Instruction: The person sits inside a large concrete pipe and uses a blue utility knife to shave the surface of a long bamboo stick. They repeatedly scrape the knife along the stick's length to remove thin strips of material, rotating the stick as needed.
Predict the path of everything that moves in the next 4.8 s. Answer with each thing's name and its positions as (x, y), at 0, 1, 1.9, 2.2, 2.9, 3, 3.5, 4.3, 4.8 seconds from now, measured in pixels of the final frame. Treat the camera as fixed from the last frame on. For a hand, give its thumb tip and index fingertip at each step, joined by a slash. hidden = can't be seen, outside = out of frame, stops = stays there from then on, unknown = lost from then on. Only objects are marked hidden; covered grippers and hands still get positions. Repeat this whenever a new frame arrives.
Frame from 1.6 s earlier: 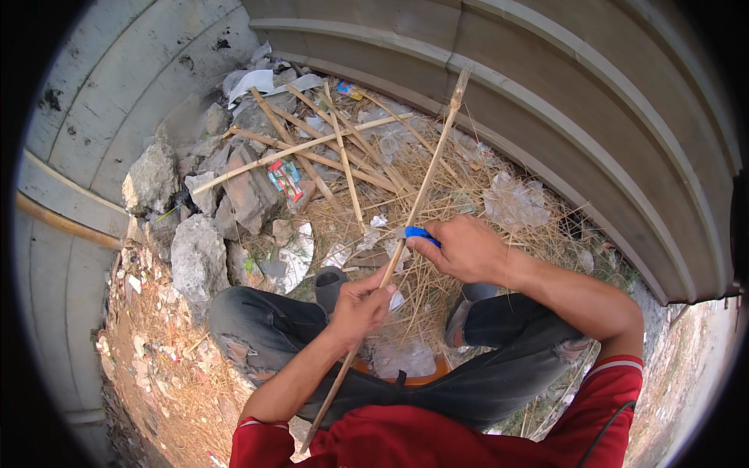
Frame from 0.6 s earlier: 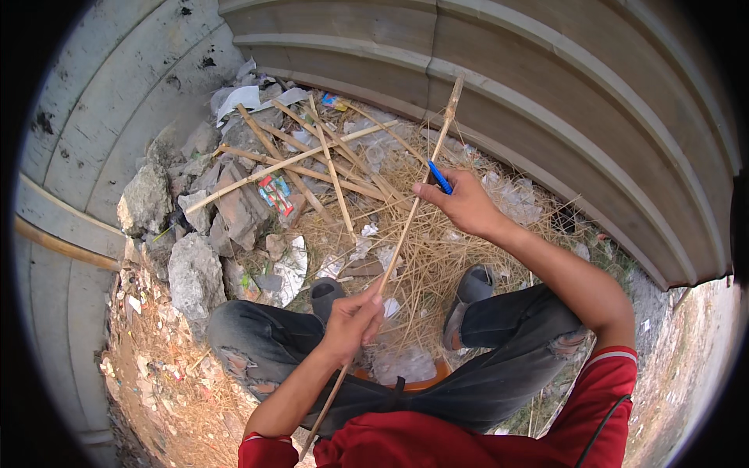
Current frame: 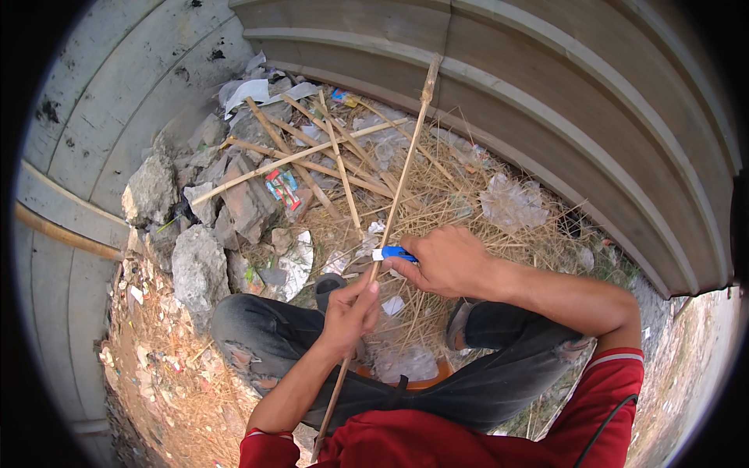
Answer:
long bamboo stick: (377, 264) (392, 262) (391, 272) (377, 265) (373, 266) (369, 263) (385, 265) (376, 270) (376, 283)
blue utility knife: (397, 254) (422, 212) (463, 154) (395, 268) (395, 260) (394, 243) (465, 166) (405, 231) (433, 164)
left hand: (375, 284)/(382, 262) (381, 303)/(388, 283) (378, 307)/(378, 287) (379, 296)/(377, 276) (373, 292)/(368, 273) (373, 292)/(367, 272) (380, 302)/(375, 281) (378, 290)/(370, 267) (374, 302)/(372, 286)
right hand: (394, 263)/(416, 255) (425, 207)/(447, 209) (441, 171)/(459, 182) (396, 270)/(418, 262) (392, 268)/(414, 257) (397, 236)/(421, 232) (448, 168)/(468, 181) (389, 248)/(413, 241) (416, 187)/(437, 196)

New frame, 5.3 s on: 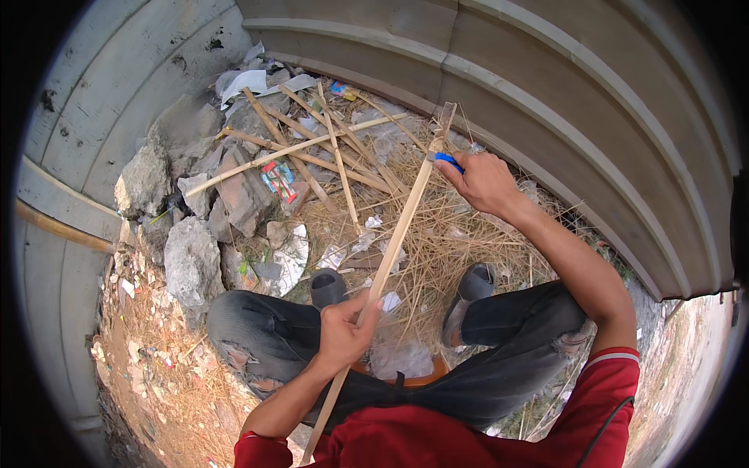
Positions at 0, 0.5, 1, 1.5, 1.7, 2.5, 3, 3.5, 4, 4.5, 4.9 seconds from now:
long bamboo stick: (379, 282) (375, 257) (371, 259) (391, 265) (381, 267) (403, 269) (410, 280) (394, 268) (373, 278) (382, 277) (376, 271)
blue utility knife: (447, 160) (401, 236) (395, 243) (464, 153) (431, 191) (497, 156) (488, 158) (482, 139) (409, 219) (455, 163) (414, 224)
left hand: (378, 303)/(376, 290) (363, 291)/(377, 279) (368, 289)/(373, 274) (379, 302)/(382, 285) (372, 299)/(378, 284) (380, 302)/(398, 298) (389, 311)/(403, 302) (375, 294)/(399, 295) (366, 292)/(384, 290) (369, 302)/(382, 297) (366, 297)/(378, 290)
right hand: (432, 174)/(451, 185) (399, 239)/(419, 237) (389, 257)/(417, 245) (447, 163)/(468, 172) (425, 190)/(453, 192) (469, 179)/(481, 161) (481, 168)/(478, 165) (477, 148)/(482, 160) (406, 231)/(425, 232) (428, 194)/(446, 204) (408, 233)/(426, 230)

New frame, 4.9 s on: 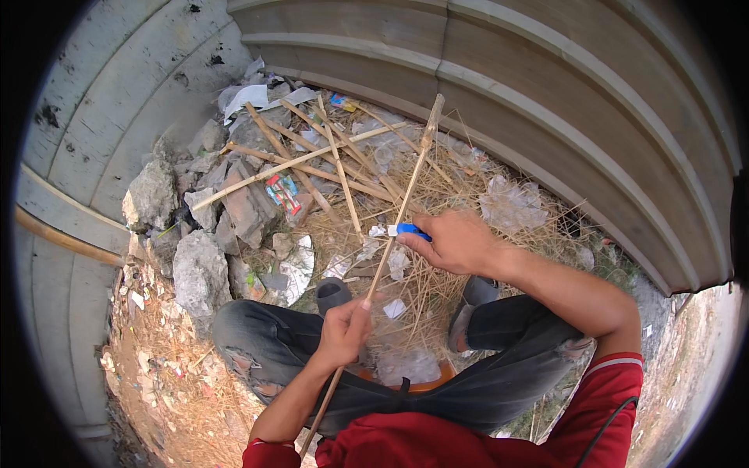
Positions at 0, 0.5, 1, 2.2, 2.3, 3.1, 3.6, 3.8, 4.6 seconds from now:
long bamboo stick: (377, 277) (387, 272) (378, 271) (402, 268) (402, 268) (398, 272) (369, 270) (381, 277) (372, 261)
blue utility knife: (411, 230) (424, 208) (405, 236) (477, 163) (479, 164) (460, 166) (387, 261) (431, 182) (425, 195)
left hand: (366, 303)/(379, 296) (376, 301)/(386, 290) (372, 295)/(381, 282) (378, 312)/(394, 304) (378, 311)/(395, 304) (383, 307)/(395, 282) (362, 291)/(383, 278) (366, 302)/(389, 290) (356, 291)/(385, 280)
right hand: (405, 239)/(424, 236) (397, 224)/(425, 234) (385, 257)/(409, 252) (459, 172)/(477, 172) (458, 173)/(476, 173) (431, 177)/(446, 192) (386, 262)/(407, 257) (415, 205)/(431, 213) (419, 210)/(436, 217)

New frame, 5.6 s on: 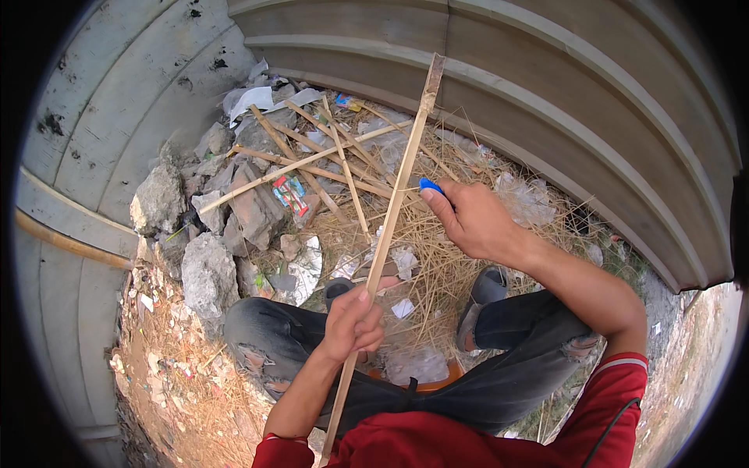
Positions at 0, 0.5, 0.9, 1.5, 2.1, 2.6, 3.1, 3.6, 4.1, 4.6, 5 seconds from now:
long bamboo stick: (379, 261) (376, 267) (388, 269) (390, 279) (390, 268) (377, 272) (370, 261) (390, 277) (378, 272) (395, 278) (376, 283)
blue utility knife: (431, 187) (396, 245) (456, 165) (442, 171) (478, 153) (397, 263) (431, 199) (453, 149) (395, 271) (465, 154) (407, 229)
left hand: (366, 291)/(394, 281) (368, 286)/(393, 280) (370, 302)/(397, 292) (376, 307)/(400, 301) (375, 295)/(395, 279) (373, 286)/(390, 277) (356, 288)/(380, 273) (368, 300)/(390, 290) (372, 295)/(386, 278) (383, 312)/(386, 291) (376, 303)/(377, 282)
right hand: (424, 202)/(442, 213) (402, 230)/(423, 224) (451, 170)/(465, 182) (436, 172)/(455, 182) (472, 160)/(486, 177) (396, 259)/(418, 252) (425, 210)/(442, 217) (435, 175)/(454, 184) (396, 275)/(417, 263) (451, 167)/(467, 173) (402, 244)/(422, 240)

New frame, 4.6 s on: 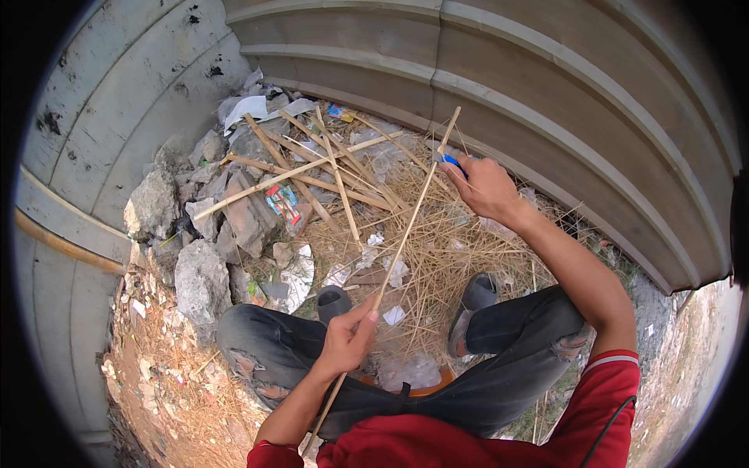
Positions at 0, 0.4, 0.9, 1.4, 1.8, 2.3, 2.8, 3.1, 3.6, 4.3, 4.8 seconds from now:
long bamboo stick: (385, 283) (367, 288) (389, 285) (375, 274) (366, 278) (382, 289) (384, 287) (397, 291) (398, 289) (388, 274) (369, 280)
blue utility knife: (453, 163) (397, 236) (531, 139) (421, 214) (390, 244) (447, 167) (475, 169) (465, 181) (516, 135) (447, 174) (387, 270)
left hand: (374, 316)/(377, 297) (367, 307)/(368, 288) (373, 328)/(378, 309) (361, 299)/(384, 287) (359, 302)/(382, 292) (365, 316)/(387, 306) (365, 312)/(387, 305) (374, 319)/(395, 311) (372, 320)/(397, 315) (363, 307)/(392, 299) (362, 299)/(377, 283)
right hand: (439, 175)/(454, 181) (392, 250)/(411, 246) (529, 138)/(534, 160) (414, 224)/(432, 227) (395, 231)/(412, 227) (438, 171)/(458, 180) (459, 194)/(472, 183) (460, 189)/(458, 175) (494, 130)/(499, 130) (411, 195)/(419, 191) (385, 271)/(405, 262)

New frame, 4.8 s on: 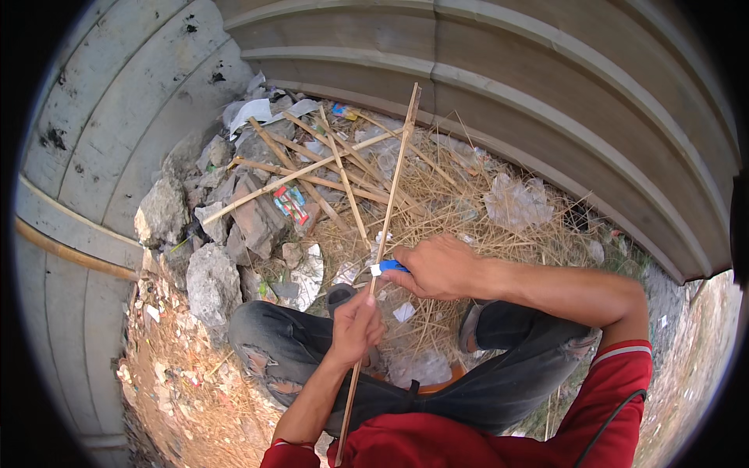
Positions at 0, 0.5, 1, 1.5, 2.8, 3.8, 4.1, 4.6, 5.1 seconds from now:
long bamboo stick: (374, 277) (373, 277) (388, 281) (400, 282) (388, 267) (391, 277) (390, 277) (406, 287) (387, 273)
blue utility knife: (392, 267) (396, 250) (458, 158) (462, 164) (434, 189) (451, 158) (472, 174) (489, 155) (459, 169)
left hand: (368, 297)/(383, 280) (364, 299)/(381, 284) (370, 309)/(391, 299) (378, 311)/(399, 303) (365, 303)/(392, 315) (379, 311)/(390, 291) (376, 309)/(391, 293) (389, 317)/(402, 301) (385, 304)/(386, 280)
right hand: (389, 268)/(410, 258) (391, 248)/(408, 236) (441, 161)/(459, 179) (454, 171)/(460, 159) (402, 224)/(405, 204) (441, 164)/(459, 169) (456, 190)/(474, 188) (473, 169)/(470, 157) (453, 177)/(468, 188)

